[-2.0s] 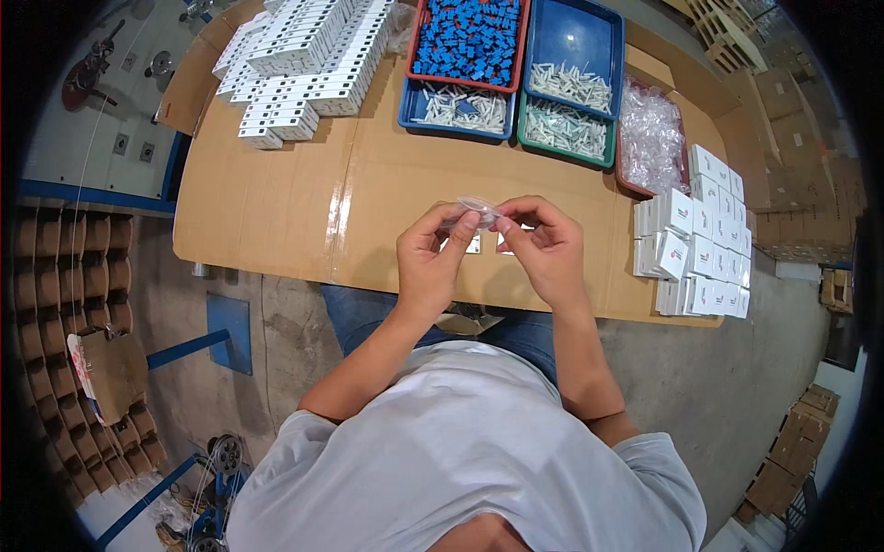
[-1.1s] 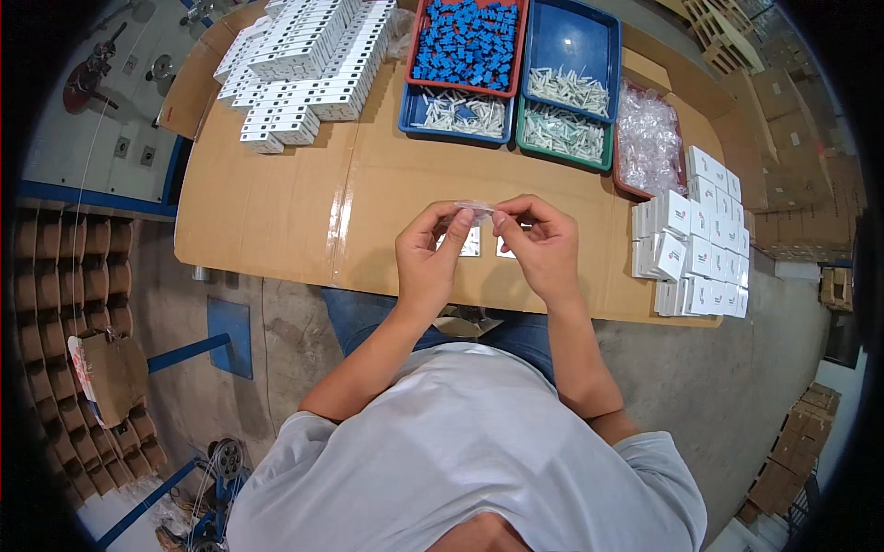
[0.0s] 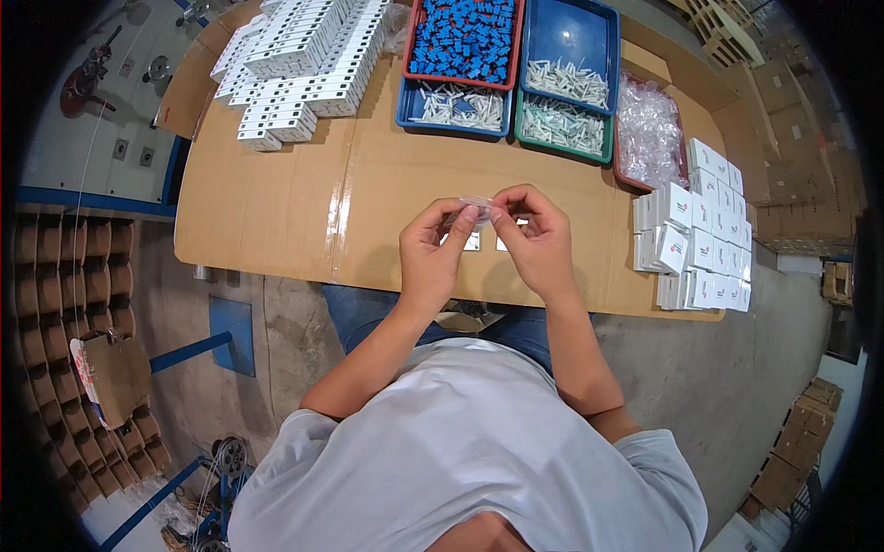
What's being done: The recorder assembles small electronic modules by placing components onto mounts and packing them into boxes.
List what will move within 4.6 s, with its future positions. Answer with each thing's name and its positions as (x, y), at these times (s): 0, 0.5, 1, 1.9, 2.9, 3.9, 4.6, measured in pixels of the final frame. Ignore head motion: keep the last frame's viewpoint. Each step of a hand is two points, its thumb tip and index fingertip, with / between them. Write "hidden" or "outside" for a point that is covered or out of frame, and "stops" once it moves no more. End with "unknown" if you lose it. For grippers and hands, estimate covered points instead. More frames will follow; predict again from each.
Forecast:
small clear plastic bag of fixings: (478, 208) (476, 214) (477, 216) (478, 221) (477, 225) (480, 235) (482, 275)
left hand: (472, 210)/(475, 206) (466, 207)/(467, 198) (464, 207)/(466, 202) (471, 215)/(472, 210) (477, 222)/(476, 216) (475, 214)/(475, 211) (470, 267)/(484, 274)
right hand: (489, 210)/(489, 203) (488, 210)/(487, 206) (489, 214)/(490, 214) (488, 221)/(492, 219) (485, 221)/(488, 219) (504, 217)/(496, 210) (504, 269)/(495, 266)

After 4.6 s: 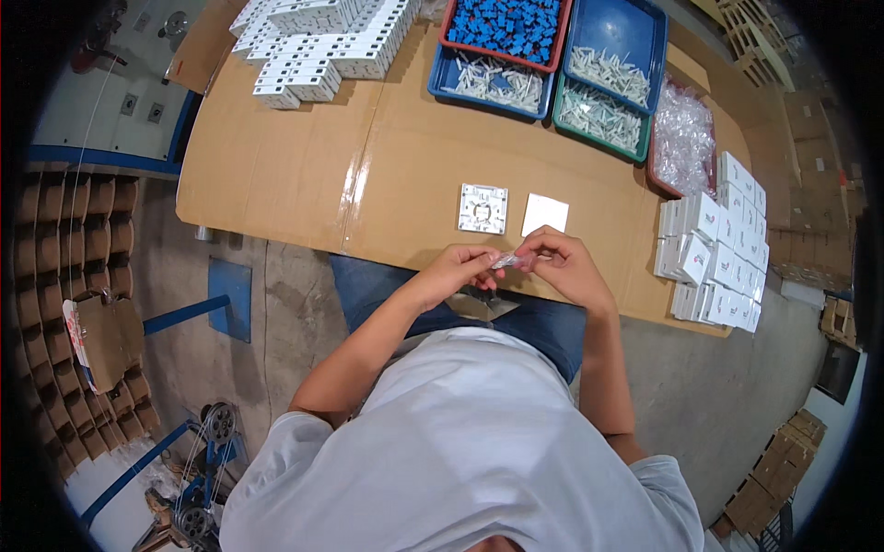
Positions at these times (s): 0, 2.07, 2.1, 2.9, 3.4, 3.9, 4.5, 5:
small clear plastic bag of fixings: (506, 261) (488, 224) (488, 224) (483, 231) (483, 231) stops
white square module base: (482, 208) (484, 218) (484, 219) (482, 226) (482, 227) (486, 229) stops
left hand: (494, 252)/(507, 260) (473, 220)/(477, 203) (473, 220)/(477, 200) (472, 226)/(477, 199) (472, 231)/(479, 202) (479, 231)/(480, 205) stops
right hand: (529, 258)/(520, 253) (501, 226)/(503, 221) (500, 227)/(502, 222) (494, 234)/(491, 228) (496, 234)/(492, 228) (500, 236)/(497, 230) (502, 239)/(504, 234) (501, 246)/(503, 236)

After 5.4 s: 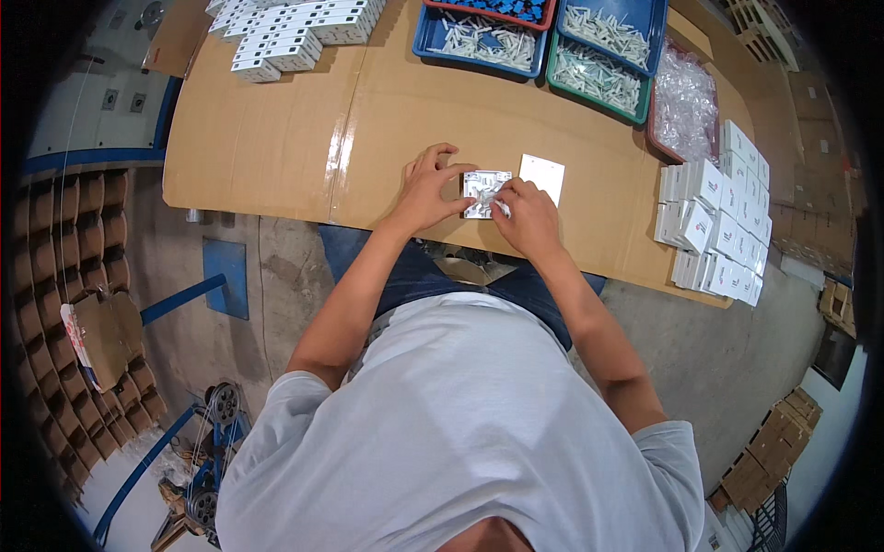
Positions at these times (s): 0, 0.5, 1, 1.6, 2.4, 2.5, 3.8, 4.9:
small blue connector: hidden hidden hidden hidden hidden hidden (691, 52) (514, 164)
left hand: (470, 203)/(473, 173) (474, 205)/(475, 170) (480, 225)/(468, 165) (482, 222)/(472, 153) (486, 217)/(474, 159) (485, 217)/(474, 160) (479, 217)/(476, 162) (484, 214)/(480, 155)
right hand: (497, 207)/(501, 200) (499, 207)/(504, 202) (525, 201)/(524, 190) (538, 188)/(537, 182) outside outside (648, 68)/(682, 56) (511, 176)/(518, 152)

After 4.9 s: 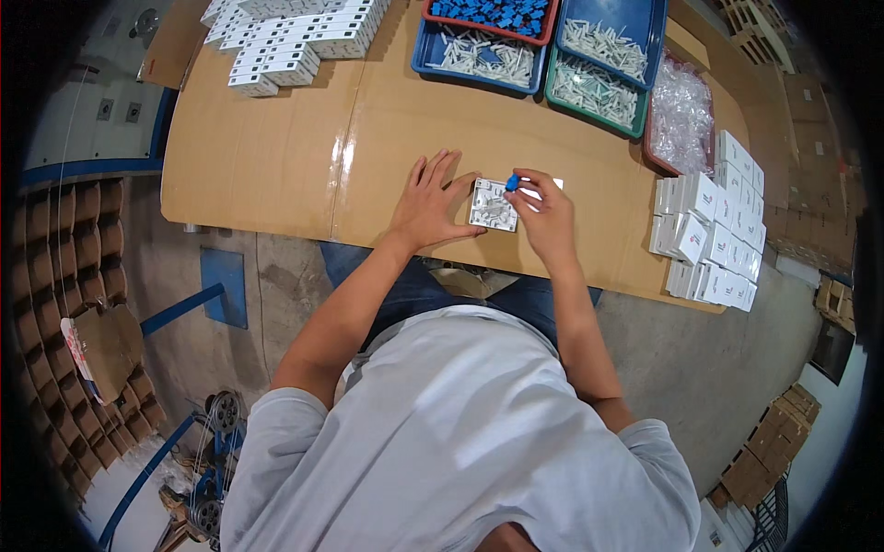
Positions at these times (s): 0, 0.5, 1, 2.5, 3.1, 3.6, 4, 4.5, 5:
white square cover with logo: (543, 197) (543, 197) (543, 197) (543, 197) (539, 196) (577, 204) (587, 189) (585, 192) (553, 196)
small blue connector: (512, 184) (486, 186) (483, 188) (480, 185) (480, 185) (479, 180) (508, 187) (504, 179) (498, 183)
left hand: (482, 231)/(478, 172) (482, 228)/(476, 173) (482, 228)/(475, 174) (479, 225)/(475, 176) (480, 225)/(473, 171) (473, 205)/(477, 169) (452, 167)/(509, 162) (455, 172)/(512, 173) (477, 180)/(521, 176)
right hand: (509, 195)/(516, 171) (491, 197)/(490, 175) (487, 198)/(484, 176) (481, 211)/(484, 180) (544, 213)/(567, 208) (590, 198)/(589, 186) (617, 184)/(583, 153) (626, 185)/(596, 149) (548, 221)/(551, 169)

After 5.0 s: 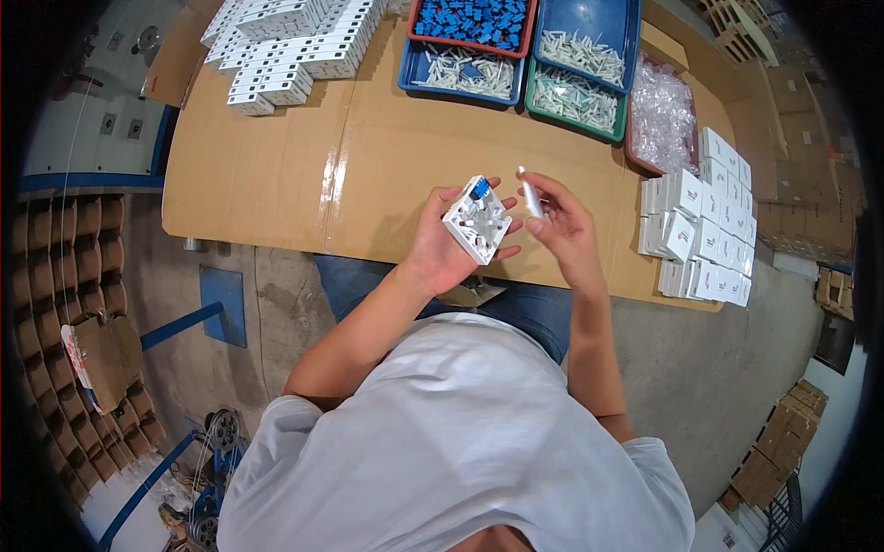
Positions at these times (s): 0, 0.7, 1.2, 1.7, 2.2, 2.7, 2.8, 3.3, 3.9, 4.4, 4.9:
white square cover with logo: (530, 196) (494, 216) (491, 215) (489, 212) (483, 225) (500, 207) (494, 206) (491, 217) stops
small blue connector: (479, 189) hidden hidden hidden hidden hidden hidden hidden (505, 250) stops
left hand: (459, 187)/(502, 181) (469, 188)/(498, 191) (468, 189)/(497, 184) (462, 189)/(497, 184) (447, 173)/(494, 179) (431, 177)/(476, 169) (432, 177)/(477, 167) (437, 171)/(507, 187) (439, 180)/(497, 188) (442, 187)/(498, 194) (447, 187)/(496, 199)
right hand: (528, 221)/(529, 172) (470, 253)/(486, 196) (467, 252)/(481, 195) (463, 248)/(477, 194) (485, 255)/(479, 201) (491, 235)/(489, 190) (486, 239)/(489, 190) (485, 268)/(481, 195) (485, 220)/(475, 192) (482, 216)/(475, 197) (485, 217)/(473, 201)

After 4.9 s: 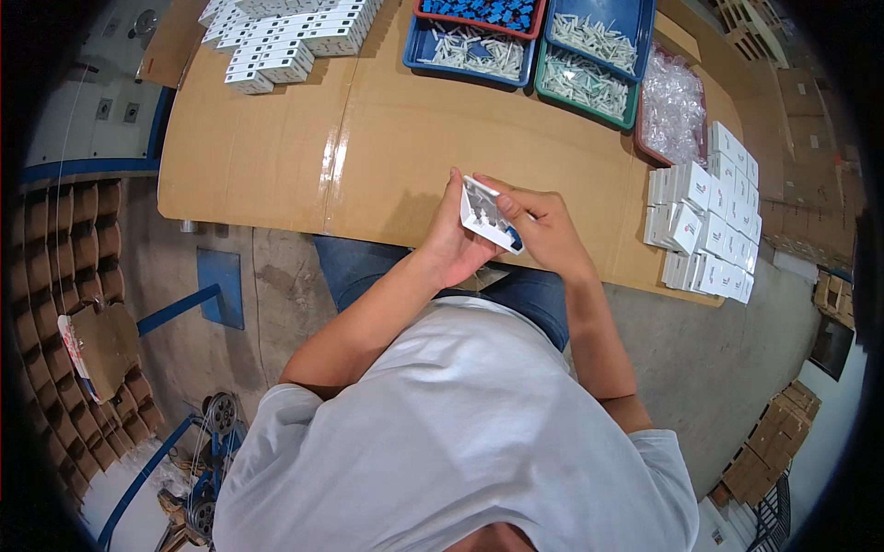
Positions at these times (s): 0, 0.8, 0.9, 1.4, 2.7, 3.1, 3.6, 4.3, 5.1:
white square module base: (486, 219) (484, 216) (483, 218) (477, 221) (484, 204) (449, 220) (445, 226) (440, 232) (439, 216)
white square cover with logo: (499, 197) (498, 193) (497, 196) (492, 201) (491, 194) (457, 211) (454, 215) (449, 221) (454, 210)
left hand: (454, 168)/(504, 181) (456, 168)/(502, 179) (457, 169)/(502, 180) (449, 173)/(493, 183) (444, 164)/(473, 171) (379, 161)/(427, 193) (372, 165)/(421, 194) (367, 163)/(415, 197) (422, 151)/(449, 167)
right hand: (494, 199)/(481, 183) (494, 191)/(482, 178) (491, 197)/(483, 178) (483, 205)/(475, 185) (483, 226)/(483, 187) (453, 244)/(457, 200) (445, 250)/(451, 198) (445, 253)/(450, 203) (446, 258)/(453, 187)

